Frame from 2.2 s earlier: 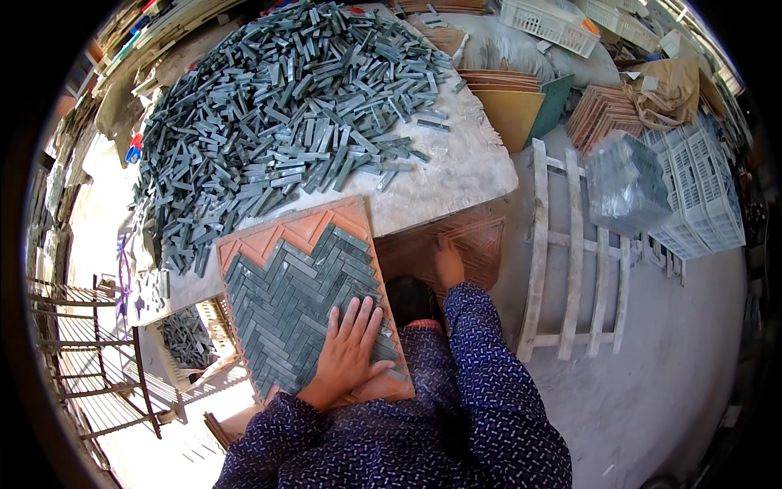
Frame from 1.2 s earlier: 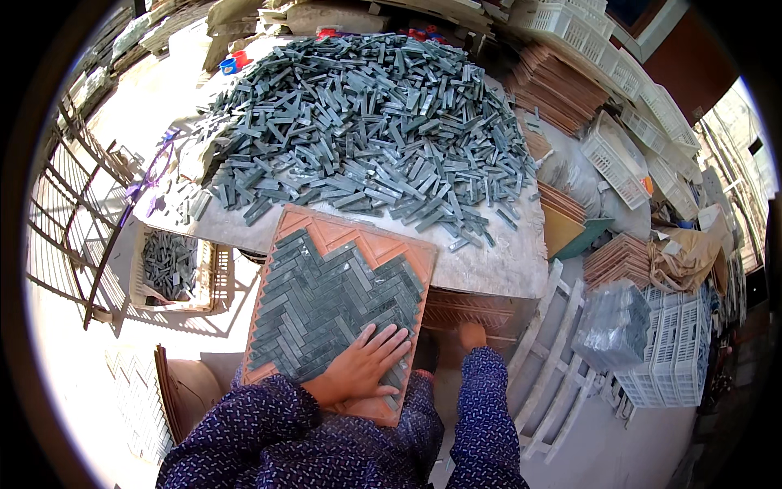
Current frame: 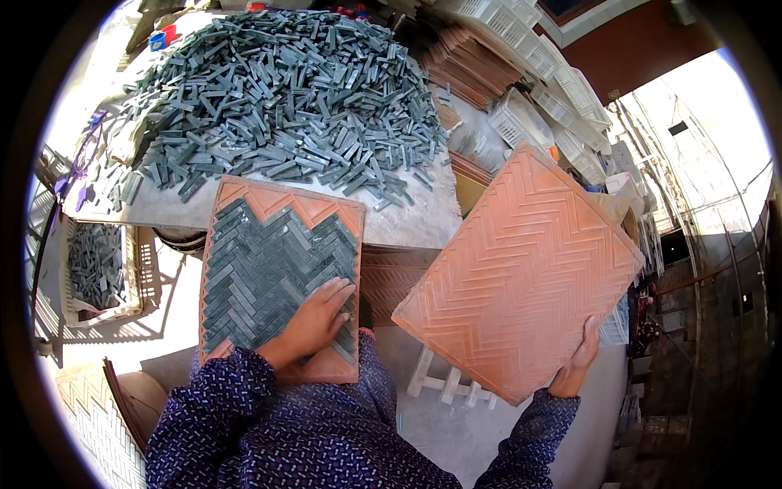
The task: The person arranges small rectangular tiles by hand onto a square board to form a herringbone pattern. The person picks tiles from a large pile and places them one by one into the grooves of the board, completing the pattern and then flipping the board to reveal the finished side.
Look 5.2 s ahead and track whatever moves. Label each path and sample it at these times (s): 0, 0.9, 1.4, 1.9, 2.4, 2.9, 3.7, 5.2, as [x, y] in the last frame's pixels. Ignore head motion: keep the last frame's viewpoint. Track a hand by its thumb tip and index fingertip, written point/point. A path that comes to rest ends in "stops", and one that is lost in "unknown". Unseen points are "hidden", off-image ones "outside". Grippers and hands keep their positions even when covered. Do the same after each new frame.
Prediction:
orange herringbone mold board: [522, 275] [296, 275] [283, 291] [310, 183] [280, 290] [281, 287] [278, 288] [284, 285]
left hand: [347, 317]/[351, 289] [197, 281]/[212, 253] [201, 311]/[208, 287] [167, 129]/[210, 171] [193, 288]/[191, 292] [200, 293]/[193, 287] [200, 302]/[195, 275] [241, 216]/[239, 186]
right hand: [591, 319]/[583, 303] [392, 283]/[397, 262] [354, 307]/[356, 289] [392, 223]/[391, 213] [363, 308]/[354, 286] [352, 300]/[363, 276] [341, 298]/[359, 274] [355, 209]/[358, 208]

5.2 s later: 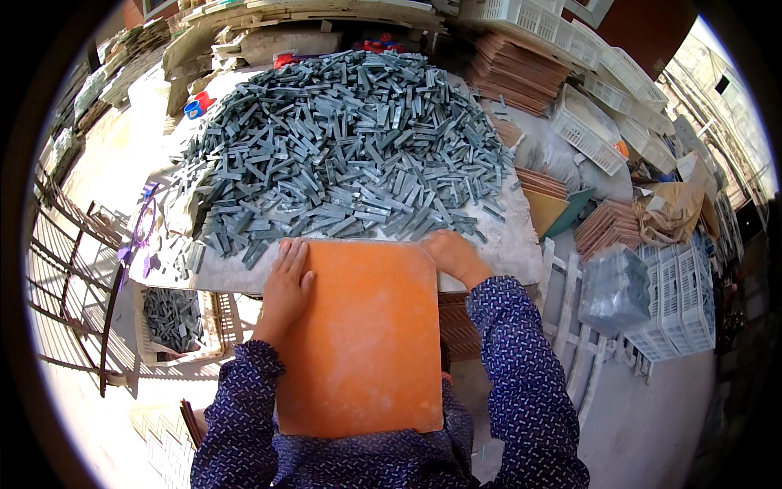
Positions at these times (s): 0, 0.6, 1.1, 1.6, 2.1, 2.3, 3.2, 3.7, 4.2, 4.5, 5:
orange herringbone mold board: [360, 336] [362, 335] [357, 334] [358, 340] [354, 347] [357, 345] [357, 354] [351, 351] [351, 341] [354, 284] hidden
left hand: [310, 273]/[303, 244] [311, 272]/[303, 242] [286, 317]/[299, 316] [283, 279]/[304, 278] [290, 283]/[304, 286] [294, 282]/[309, 286] [284, 283]/[300, 283] [281, 320]/[291, 311] [283, 317]/[290, 313] [261, 296]/[273, 269] [271, 345]/[279, 330]
right hand: [427, 252]/[430, 250] [427, 272]/[430, 249] [431, 325]/[418, 322] [428, 281]/[412, 284] [415, 284]/[430, 271] [352, 275]/[359, 250] [406, 302]/[429, 285] [409, 309]/[403, 304] [398, 343]/[391, 330] [423, 307]/[420, 282] [421, 338]/[412, 325]

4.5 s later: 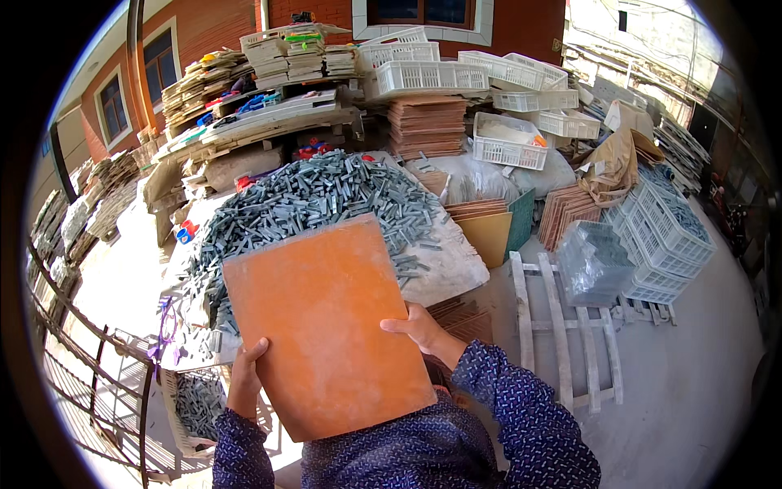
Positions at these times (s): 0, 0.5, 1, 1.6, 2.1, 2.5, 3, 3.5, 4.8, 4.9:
orange herringbone mold board: hidden [347, 385] [346, 370] [349, 369] [323, 358] [318, 235] [317, 227] [314, 253] stops
orange herringbone mold board: [328, 325] hidden hidden hidden [340, 373] [340, 373] [340, 373] [334, 378] [345, 372] [346, 374]
left hand: [263, 343]/[269, 328] [283, 394]/[286, 379] [285, 381]/[289, 361] [309, 404]/[293, 378] [204, 401]/[221, 365] [258, 285]/[246, 271] [268, 290]/[262, 280] [299, 438]/[285, 421] [314, 439]/[297, 418] [308, 442]/[290, 421]
right hand: [381, 326]/[377, 312] [395, 356]/[384, 348] [394, 335]/[380, 321] [400, 372]/[410, 342] [472, 333]/[434, 304] [372, 272]/[388, 254] [380, 256]/[382, 256] [350, 334]/[357, 293] [351, 426]/[335, 385] [356, 413]/[348, 370]

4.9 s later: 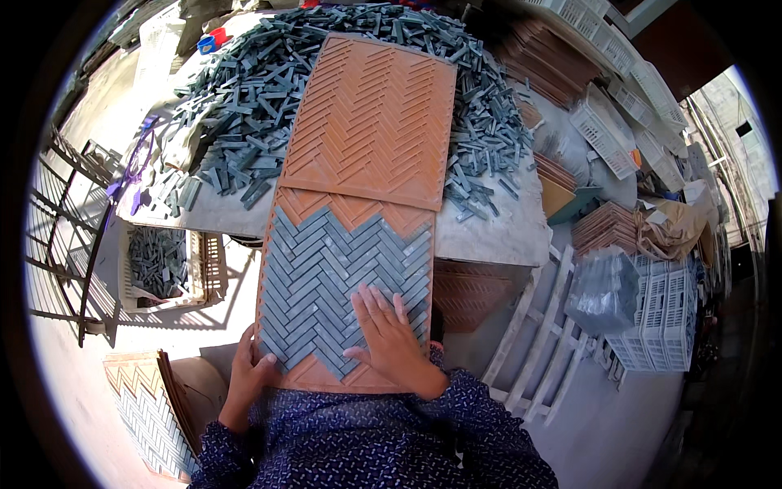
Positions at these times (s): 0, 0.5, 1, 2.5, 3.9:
left hand: [271, 360]/[256, 324] [386, 349]/[386, 296] [407, 310]/[403, 255] [408, 274]/[414, 234] [382, 326]/[377, 274]
right hand: [345, 352]/[357, 297] [414, 294]/[440, 259] [428, 309]/[436, 287] [427, 321]/[431, 305] [399, 291]/[412, 252]

